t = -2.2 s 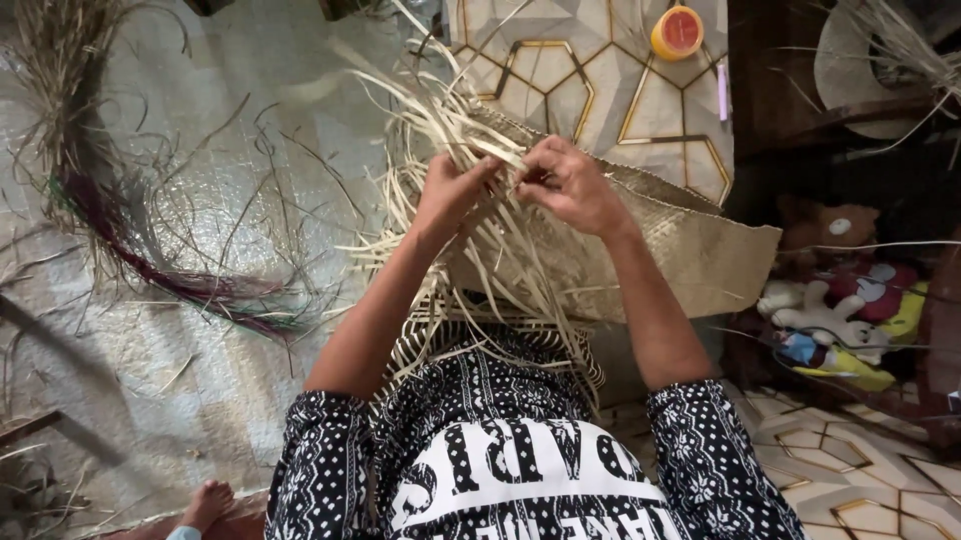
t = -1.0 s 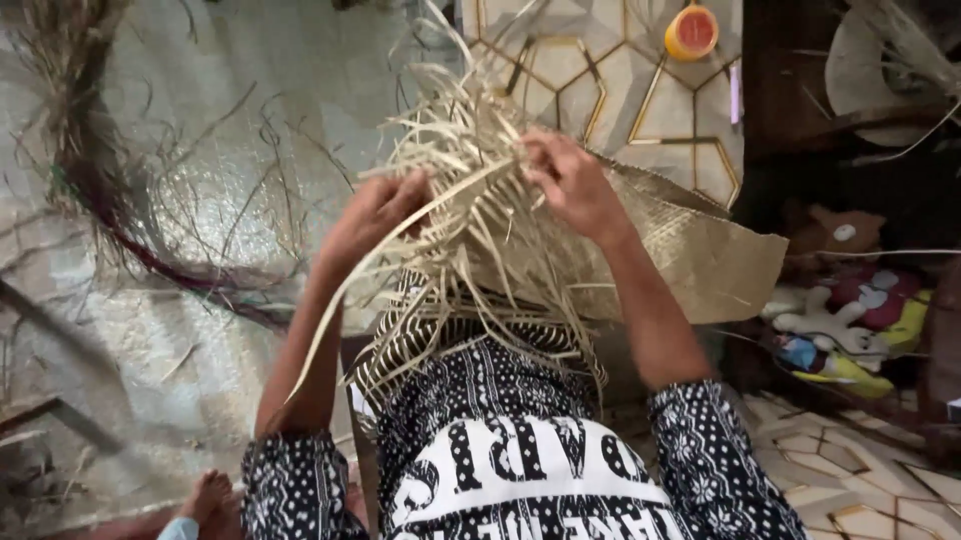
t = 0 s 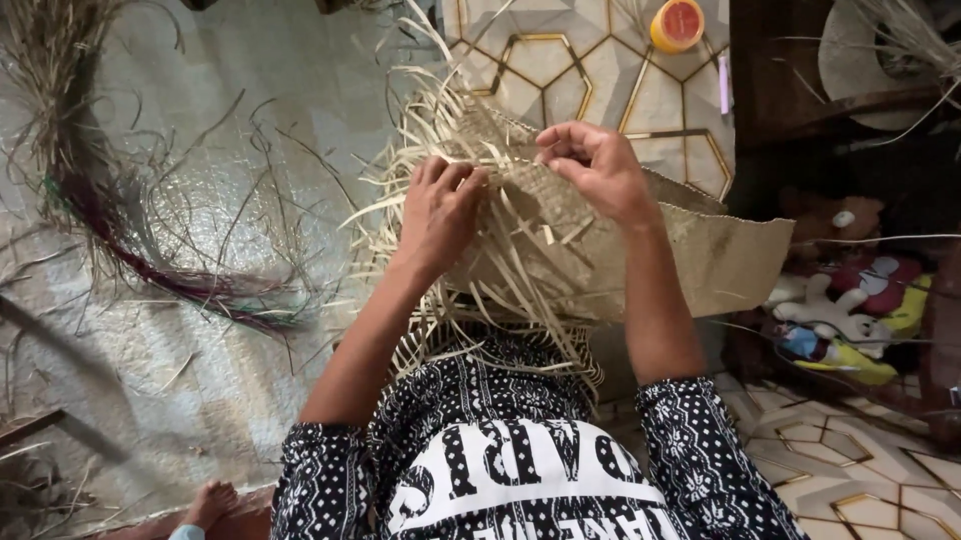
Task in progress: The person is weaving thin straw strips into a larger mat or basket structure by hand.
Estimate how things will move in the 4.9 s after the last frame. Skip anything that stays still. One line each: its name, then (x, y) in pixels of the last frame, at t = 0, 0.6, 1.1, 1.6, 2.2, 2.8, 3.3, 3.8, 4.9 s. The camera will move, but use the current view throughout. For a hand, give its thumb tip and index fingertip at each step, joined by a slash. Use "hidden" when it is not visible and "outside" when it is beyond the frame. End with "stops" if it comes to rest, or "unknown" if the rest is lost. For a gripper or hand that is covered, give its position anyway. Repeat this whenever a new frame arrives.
partly woven straw mat with loose strips: (583, 228) (584, 230) (576, 233) (562, 237) (554, 235) (555, 237) (558, 242) (567, 238) (567, 234)
left hand: (485, 185)/(484, 185) (482, 189)/(484, 180) (461, 198)/(466, 196) (467, 212)/(466, 229) (469, 217)/(464, 237) (456, 242)/(459, 239) (490, 214)/(469, 233) (488, 222)/(484, 233) (479, 221)/(483, 230)
right hand: (551, 169)/(538, 143) (550, 170)/(541, 141) (548, 166)/(544, 147) (544, 166)/(540, 154) (498, 193)/(490, 181) (499, 198)/(489, 196) (514, 169)/(501, 165) (515, 187)/(509, 182) (488, 187)/(493, 186)

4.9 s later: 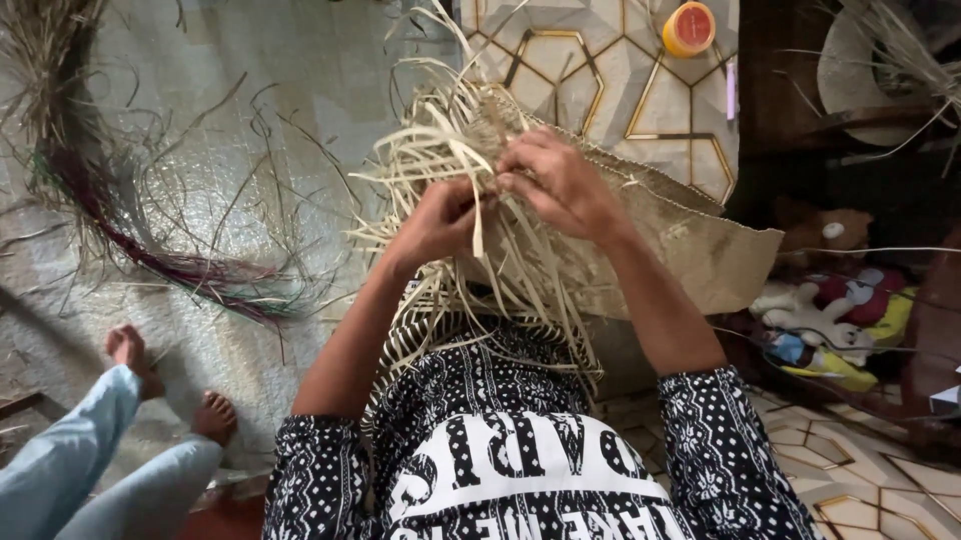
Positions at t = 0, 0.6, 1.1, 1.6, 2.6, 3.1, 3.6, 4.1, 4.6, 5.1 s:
partly woven straw mat with loose strips: (578, 229) (577, 232) (577, 234) (577, 235) (580, 233) (579, 232) (586, 232) (587, 231) (594, 227) (598, 225)
left hand: (490, 214)/(493, 224) (505, 198)/(486, 209) (505, 210)/(496, 209) (500, 209)/(509, 195) (516, 194)/(513, 203) (521, 199)/(517, 201) (514, 213)/(533, 189) (524, 201)/(517, 195) (520, 209)/(528, 197) (513, 210)/(526, 210)
right hand: (500, 180)/(505, 179) (520, 191)/(509, 194) (507, 146)/(505, 149) (508, 174)/(516, 174) (533, 183)/(535, 190) (552, 160)/(533, 155) (525, 172)/(535, 169) (528, 165)/(542, 168) (542, 150)/(545, 150) (525, 165)/(529, 163)

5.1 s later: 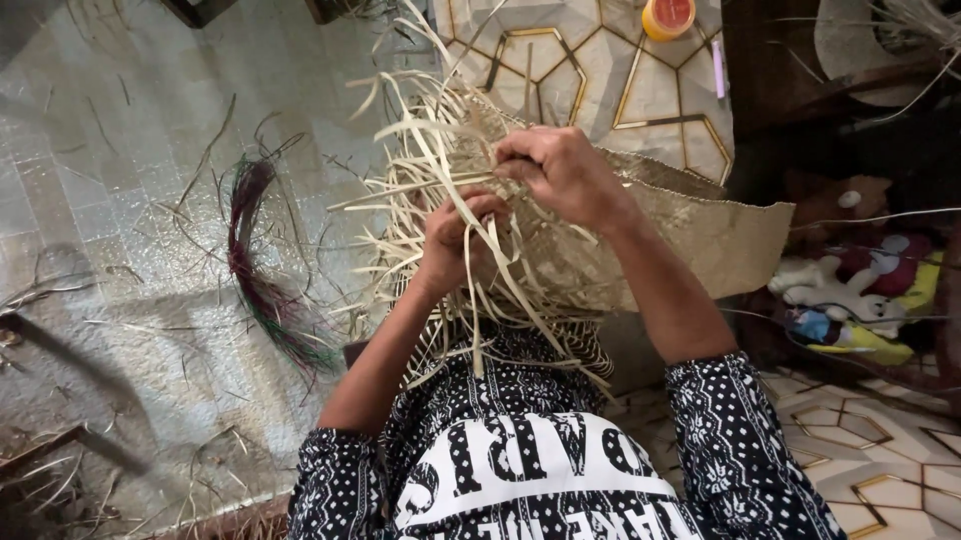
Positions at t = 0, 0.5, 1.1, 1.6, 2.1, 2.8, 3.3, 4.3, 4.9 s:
left hand: (493, 215)/(507, 214) (508, 214)/(502, 194) (505, 220)/(512, 210) (507, 225)/(516, 199) (510, 197)/(509, 194) (505, 222)/(516, 198) (520, 183)/(521, 194) (488, 184)/(501, 185) (500, 194)/(509, 179)
right hand: (500, 170)/(504, 167) (504, 186)/(511, 184) (512, 190)/(509, 188) (514, 189)/(500, 156) (527, 205)/(518, 207) (518, 179)/(513, 176) (519, 235)/(505, 190) (593, 117)/(601, 75) (499, 170)/(498, 165)

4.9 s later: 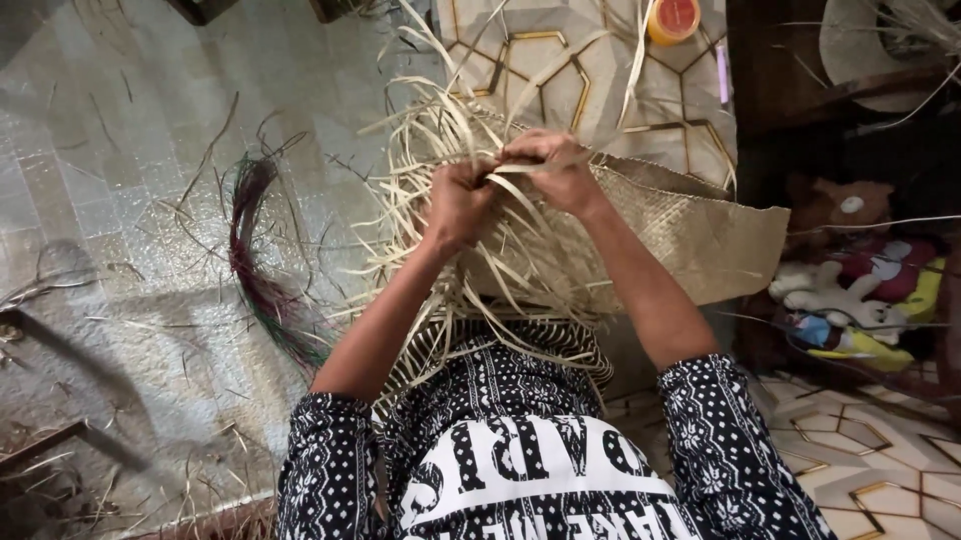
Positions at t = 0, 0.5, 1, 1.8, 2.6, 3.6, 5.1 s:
partly woven straw mat with loose strips: (580, 225) (581, 224) (573, 225) (563, 223) (570, 226) (556, 233) (551, 228)
left hand: (502, 192)/(512, 176) (507, 194)/(515, 181) (505, 187)/(513, 177) (498, 169)/(501, 175) (325, 44)/(327, 48) (463, 217)/(471, 221) (469, 208)/(474, 215)
right hand: (502, 167)/(500, 162) (495, 157)/(497, 148) (507, 151)/(520, 151) (602, 334)/(576, 317) (531, 244)/(523, 194) (465, 200)/(466, 189) (472, 167)/(479, 174)

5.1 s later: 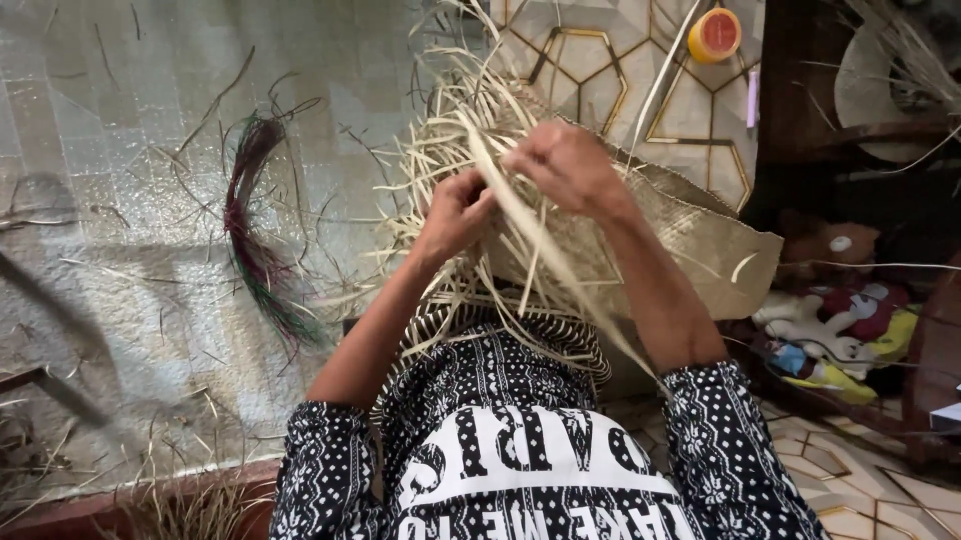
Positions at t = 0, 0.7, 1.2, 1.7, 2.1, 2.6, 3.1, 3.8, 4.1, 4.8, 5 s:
partly woven straw mat with loose strips: (583, 225) (595, 222) (594, 222) (594, 224) (591, 224) (591, 224) (600, 224) (611, 216) (620, 219) (612, 219) (610, 215)
left hand: (502, 194)/(506, 202) (512, 185)/(514, 194) (520, 194)/(519, 196) (507, 185)/(516, 185) (514, 171)/(506, 187) (506, 177)/(503, 183) (528, 191)/(522, 202) (528, 179)/(520, 197) (461, 63)/(469, 61) (541, 175)/(531, 175) (536, 180)/(528, 171)
right hand: (510, 154)/(515, 161) (535, 190)/(523, 190) (533, 178)/(525, 186) (512, 38)/(506, 42) (492, 195)/(499, 181) (579, 306)/(572, 304) (586, 203)/(594, 186) (566, 218)/(560, 187) (569, 225)/(562, 193) (550, 300)/(555, 291) (594, 250)/(598, 257)

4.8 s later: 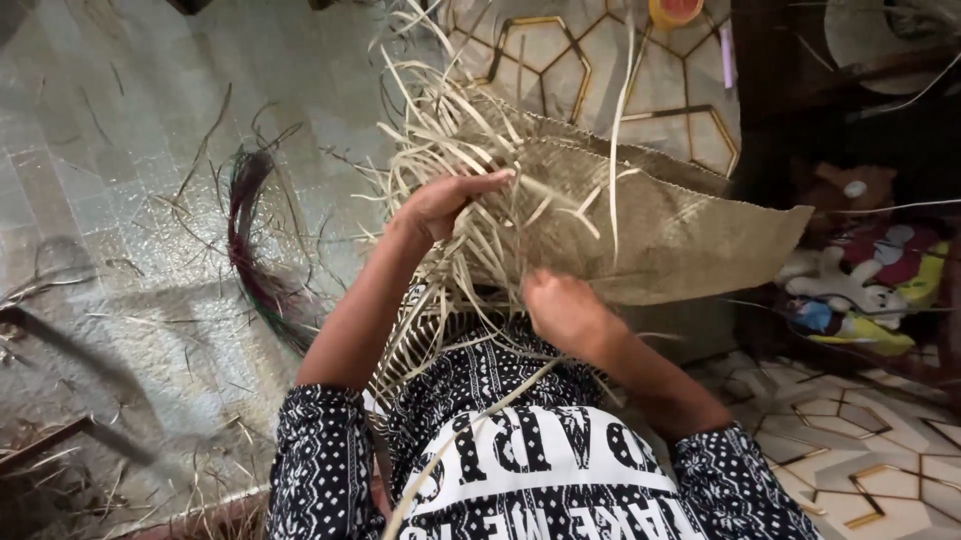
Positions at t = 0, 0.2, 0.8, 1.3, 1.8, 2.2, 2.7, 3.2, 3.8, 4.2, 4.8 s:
partly woven straw mat with loose strips: (586, 210) (581, 206) (570, 216) (570, 220) (564, 224) (566, 224) (561, 224) (552, 227) stops
left hand: (506, 175)/(502, 176) (504, 181)/(498, 172) (506, 180)/(491, 187) (510, 167)/(498, 167) (469, 139)/(478, 188) (474, 204)/(471, 208) (456, 202)/(465, 193) (420, 194)/(410, 213) (454, 218)/(466, 213) (458, 211)/(465, 222) (479, 209)/(481, 211)
right hand: (536, 298)/(540, 288) (567, 243)/(574, 250) (511, 186)/(508, 156) (513, 160)/(515, 162) (534, 117)/(526, 110) (514, 160)/(523, 153) (493, 173)/(490, 168) (487, 179)/(487, 173) (444, 185)/(450, 181) (490, 235)/(481, 239) (473, 163)/(467, 168)

